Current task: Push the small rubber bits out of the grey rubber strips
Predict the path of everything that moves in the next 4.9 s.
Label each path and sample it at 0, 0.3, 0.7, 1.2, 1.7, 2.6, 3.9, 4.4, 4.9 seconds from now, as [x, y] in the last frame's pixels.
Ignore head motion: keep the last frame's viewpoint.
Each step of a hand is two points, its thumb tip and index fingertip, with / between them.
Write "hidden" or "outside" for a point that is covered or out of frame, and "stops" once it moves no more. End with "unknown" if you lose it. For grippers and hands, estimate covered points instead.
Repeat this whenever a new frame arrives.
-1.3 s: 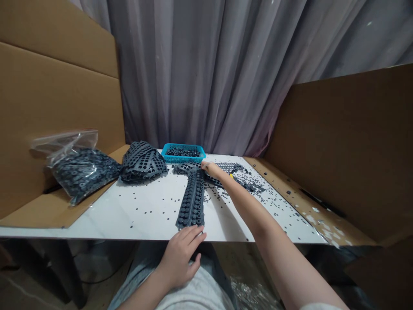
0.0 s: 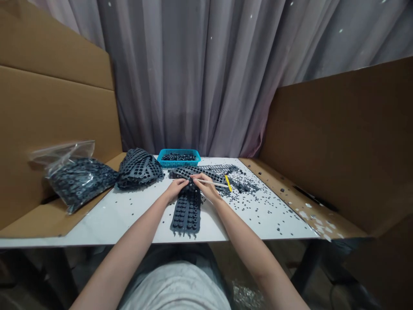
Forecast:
thin white poking stick: [214, 183] [212, 183] [212, 186] [206, 192] [220, 181] [222, 180] [217, 244] [216, 247] [218, 238]
left hand: [190, 182]/[191, 180] [189, 183]/[190, 182] [188, 182]/[189, 181] [188, 182]/[189, 180] [189, 182]/[189, 180] [191, 169]/[189, 166] [181, 254]/[191, 235] stops
right hand: [194, 180]/[193, 181] [194, 182]/[193, 182] [193, 185]/[192, 185] [192, 186]/[189, 185] [211, 174]/[210, 176] [212, 175]/[210, 177] [196, 233]/[192, 233] [198, 225]/[194, 225] [196, 231]/[194, 231]

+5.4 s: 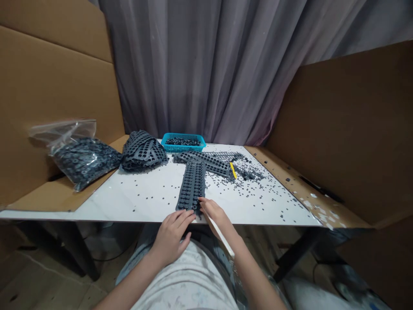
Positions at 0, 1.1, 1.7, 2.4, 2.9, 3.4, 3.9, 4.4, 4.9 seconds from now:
thin white poking stick: [219, 232] [222, 210] [221, 215] [219, 205] [220, 204] [218, 198] [218, 205] [222, 196] [218, 203]
right hand: [201, 209]/[196, 209] [204, 197]/[201, 196] [201, 207]/[197, 209] [200, 201]/[199, 204] [206, 193]/[202, 193] [201, 197]/[200, 198] [202, 195]/[197, 194] [204, 194]/[202, 194] [200, 198]/[199, 199]

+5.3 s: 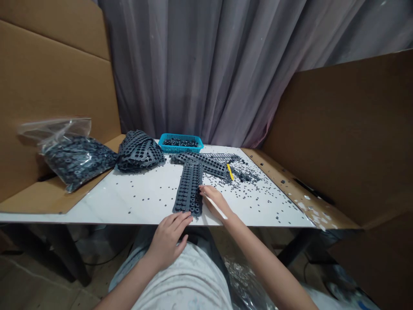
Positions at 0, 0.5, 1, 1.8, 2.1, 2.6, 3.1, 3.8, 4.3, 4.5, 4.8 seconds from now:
thin white poking stick: [215, 206] [219, 197] [221, 198] [218, 200] [218, 204] [218, 206] [225, 197] [214, 189] [215, 197] [216, 203] [216, 191]
left hand: [183, 234]/[194, 219] [183, 234]/[194, 220] [191, 200]/[191, 200] [192, 199]/[192, 201] [192, 199]/[192, 201] [191, 198]/[192, 201] [191, 200]/[192, 199] stops
right hand: [202, 193]/[198, 193] [200, 199]/[198, 201] [200, 198]/[198, 199] [199, 200]/[198, 202] [199, 202]/[195, 202] [199, 202]/[195, 202] [208, 190]/[206, 191] [199, 191]/[199, 192] [199, 196]/[197, 197] [199, 192]/[197, 194] [200, 190]/[197, 190]

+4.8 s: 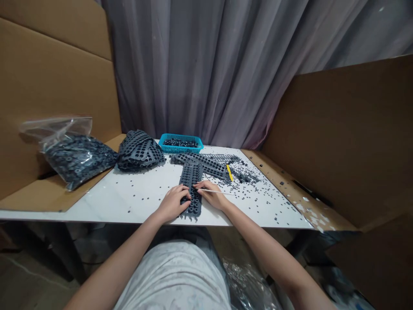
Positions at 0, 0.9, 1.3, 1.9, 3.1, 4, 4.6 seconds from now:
thin white poking stick: [215, 191] [211, 186] [210, 186] [213, 184] [208, 183] [208, 181] [212, 181]
right hand: [199, 190]/[197, 190] [200, 184]/[199, 185] [198, 187]/[197, 187] [201, 181]/[200, 180] [198, 183]/[197, 184] [198, 180]/[197, 181] [201, 177]/[198, 176]

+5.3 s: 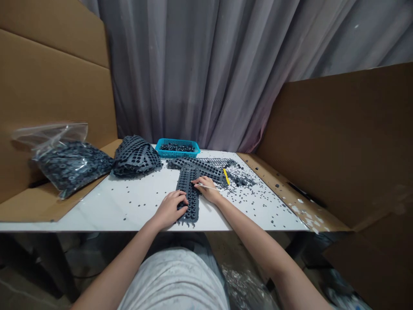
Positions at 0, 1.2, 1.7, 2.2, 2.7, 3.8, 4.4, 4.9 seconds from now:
thin white poking stick: [206, 187] [209, 181] [212, 179] [206, 186] [207, 180] [210, 177] [207, 181] [209, 175]
right hand: [195, 185]/[193, 183] [198, 178]/[196, 178] [195, 180]/[195, 182] [194, 181]/[193, 180] [196, 179]/[195, 179] [198, 175]/[196, 175] [195, 176]/[193, 175] [197, 173]/[195, 172]

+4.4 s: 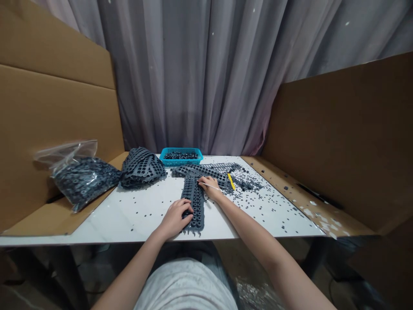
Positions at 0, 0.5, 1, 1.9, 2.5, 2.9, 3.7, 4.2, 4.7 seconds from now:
thin white poking stick: [212, 187] [213, 181] [211, 182] [213, 179] [209, 181] [209, 180] [215, 178] [212, 186] [223, 180]
left hand: [191, 215]/[193, 214] [190, 215]/[193, 214] [191, 215]/[192, 214] [191, 215]/[193, 214] [190, 215]/[193, 215] [191, 215]/[193, 215] [184, 184]/[183, 179] [186, 185]/[186, 183] [185, 186]/[185, 182]
right hand: [199, 183]/[198, 182] [201, 180]/[199, 179] [200, 181]/[198, 181] [201, 179]/[199, 179] [198, 181]/[197, 180] [201, 176]/[200, 176] [197, 174]/[192, 173] [196, 181]/[191, 181] [207, 173]/[205, 174]

